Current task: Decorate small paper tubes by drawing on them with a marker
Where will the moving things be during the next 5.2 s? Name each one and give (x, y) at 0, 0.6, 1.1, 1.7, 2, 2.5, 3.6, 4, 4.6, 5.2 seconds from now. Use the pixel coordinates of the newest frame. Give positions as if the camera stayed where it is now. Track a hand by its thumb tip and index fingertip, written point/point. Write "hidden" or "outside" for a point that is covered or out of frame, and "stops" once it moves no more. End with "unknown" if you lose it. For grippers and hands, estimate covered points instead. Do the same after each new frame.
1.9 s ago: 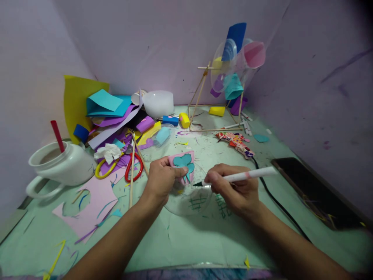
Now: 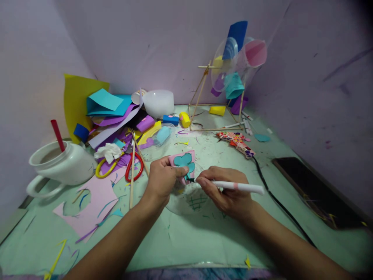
white marker with green tip: (228, 185) (232, 189) (222, 197) (225, 195) (225, 194) (226, 168) (228, 166) (247, 158) (238, 168) (236, 170)
pink paper tube: (182, 166) (183, 166) (183, 167) (182, 167) (182, 167) (190, 174) (199, 168) (198, 165) stops
teal paper flower cutout: (184, 163) (184, 163) (184, 163) (184, 164) (184, 163) (193, 173) (203, 170) (202, 167) stops
left hand: (192, 169)/(187, 169) (191, 169)/(186, 168) (192, 169)/(186, 169) (189, 168)/(184, 169) (189, 170)/(185, 168) (195, 180)/(195, 176) (205, 177)/(203, 177) (203, 175)/(199, 177) (202, 175)/(202, 175) (199, 176)/(201, 175)
right hand: (199, 179)/(197, 187) (202, 182)/(199, 190) (193, 187)/(192, 188) (196, 187)/(195, 193) (196, 186)/(196, 193) (207, 166)/(206, 156) (204, 166)/(214, 159) (222, 151)/(223, 144) (212, 171)/(205, 172) (210, 172)/(203, 172)

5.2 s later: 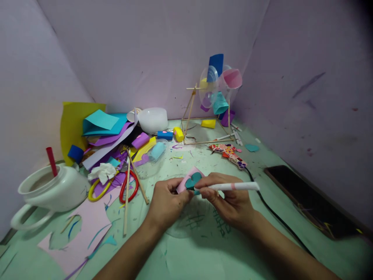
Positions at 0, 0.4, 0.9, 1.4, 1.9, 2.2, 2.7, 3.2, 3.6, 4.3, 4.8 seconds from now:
white marker with green tip: (225, 187) (225, 191) (227, 191) (226, 194) (227, 198) (230, 197) (224, 200) (229, 195) (223, 177) (216, 188) (219, 189)
teal paper flower cutout: (194, 183) (194, 183) (194, 185) (195, 185) (195, 185) (194, 184) (195, 184) (194, 184) (196, 187) (203, 187) (208, 187)
right hand: (202, 189)/(195, 190) (202, 193)/(194, 193) (204, 192)/(195, 194) (200, 196)/(194, 198) (200, 197)/(193, 199) (203, 195)/(196, 197) (197, 196)/(191, 197) (202, 194)/(194, 196) (200, 177)/(208, 167) (192, 189)/(204, 179) (194, 186)/(209, 180)

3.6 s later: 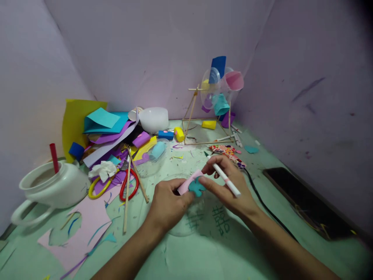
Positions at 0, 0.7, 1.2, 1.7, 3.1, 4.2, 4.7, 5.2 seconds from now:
white marker with green tip: (224, 177) (217, 188) (219, 188) (219, 189) (224, 189) (241, 175) (232, 180) (229, 180)
teal paper flower cutout: (196, 187) (204, 186) (208, 186) (208, 186) (201, 184) (200, 188) (198, 189) (197, 190)
left hand: (191, 194)/(197, 189) (192, 192)/(197, 193) (194, 193)/(200, 187) (195, 195)/(199, 185) (198, 190)/(195, 180) (197, 188)/(192, 176) (198, 191)/(196, 178) (198, 190)/(196, 177)
right hand: (202, 176)/(209, 167) (193, 188)/(205, 178) (195, 185)/(210, 180) (196, 186)/(211, 181) (198, 184)/(213, 181) (215, 177)/(208, 181) (207, 184)/(204, 189) (205, 184)/(202, 190)

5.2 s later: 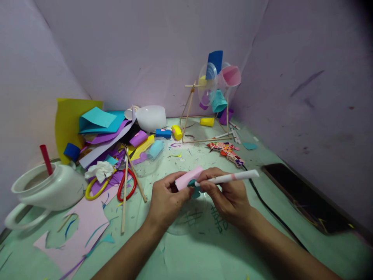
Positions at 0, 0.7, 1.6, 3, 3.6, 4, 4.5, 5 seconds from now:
white marker with green tip: (226, 178) (230, 175) (231, 172) (219, 174) (222, 170) (221, 170) (217, 169) (209, 172)
pink paper tube: (189, 179) (188, 177) (186, 175) (186, 172) (198, 181) (192, 176) (188, 172) (186, 170)
teal paper flower cutout: (195, 188) (196, 186) (192, 183) (172, 166) (176, 180) stops
left hand: (195, 189)/(193, 176) (195, 187)/(192, 175) (192, 183)/(187, 171) (176, 173)/(183, 172) (175, 172)/(168, 165) (199, 191)/(192, 175) (192, 182)/(192, 172) (197, 184)/(189, 169)
right hand: (202, 183)/(198, 189) (205, 178)/(201, 179) (208, 173)/(204, 177) (201, 171)/(201, 164) (209, 167)/(209, 164) (206, 166)/(207, 162) (199, 175)/(205, 159) (192, 186)/(198, 164)

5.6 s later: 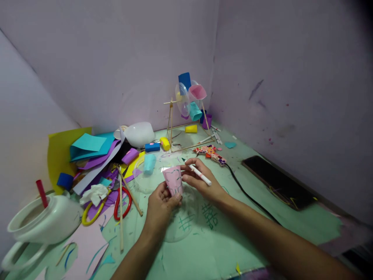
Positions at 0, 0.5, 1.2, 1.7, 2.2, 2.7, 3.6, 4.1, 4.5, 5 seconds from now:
white marker with green tip: (198, 173) (198, 172) (204, 174) (197, 171) (198, 172) (195, 178) (213, 160) (203, 179) (198, 186) (195, 188)
pink paper tube: (173, 181) (178, 184) (194, 199) (182, 186) (181, 186) (180, 193) (173, 194) stops
left hand: (185, 193)/(176, 180) (189, 195)/(181, 183) (201, 216)/(197, 197) (172, 183)/(181, 188) (186, 195)/(183, 185) (185, 194)/(183, 184) (178, 191)/(175, 189) stops
right hand: (183, 175)/(187, 166) (182, 180)/(188, 167) (199, 198)/(189, 175) (184, 182)/(186, 170) (183, 183)/(186, 169) (179, 191)/(183, 175) (198, 156)/(192, 164) (187, 185)/(187, 196) (181, 192)/(182, 201) (178, 195)/(177, 203)

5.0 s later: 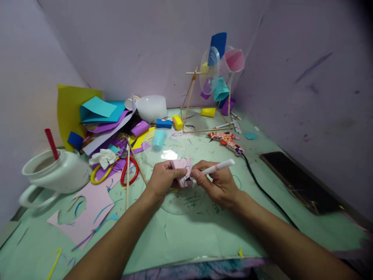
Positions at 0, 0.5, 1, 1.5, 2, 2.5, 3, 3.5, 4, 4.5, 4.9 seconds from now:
white marker with green tip: (212, 169) (213, 166) (224, 159) (218, 162) (214, 165) (224, 155) (212, 166) (214, 163) (213, 164) (212, 166) (215, 164)
right hand: (192, 172)/(188, 180) (193, 170)/(194, 180) (203, 162)/(201, 172) (199, 166)/(198, 174) (197, 167)/(196, 177) (206, 155)/(202, 166) (194, 170)/(194, 178) (197, 166)/(196, 175) (196, 167)/(196, 178) (194, 169)/(194, 178) (197, 166)/(196, 177)

